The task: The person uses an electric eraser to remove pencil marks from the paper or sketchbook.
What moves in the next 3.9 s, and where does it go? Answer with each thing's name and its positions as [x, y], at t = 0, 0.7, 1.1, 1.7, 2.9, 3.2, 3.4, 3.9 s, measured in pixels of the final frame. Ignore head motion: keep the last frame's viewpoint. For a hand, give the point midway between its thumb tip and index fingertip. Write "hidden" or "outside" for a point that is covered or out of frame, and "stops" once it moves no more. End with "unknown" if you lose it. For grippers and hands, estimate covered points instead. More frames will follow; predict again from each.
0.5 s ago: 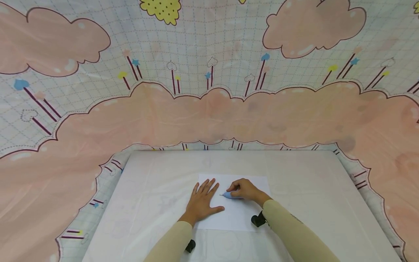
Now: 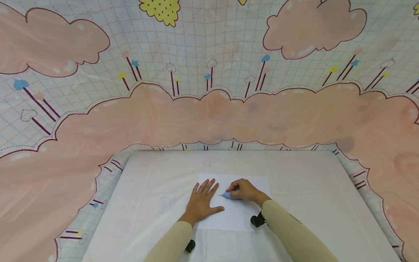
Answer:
light blue electric eraser: [228, 196] [228, 196] [229, 195] [227, 195] [231, 196] [234, 195] [240, 190] [280, 188]
right hand: [224, 194] [224, 194] [225, 194] [223, 194] [227, 194] [230, 192] [235, 190] [272, 187]

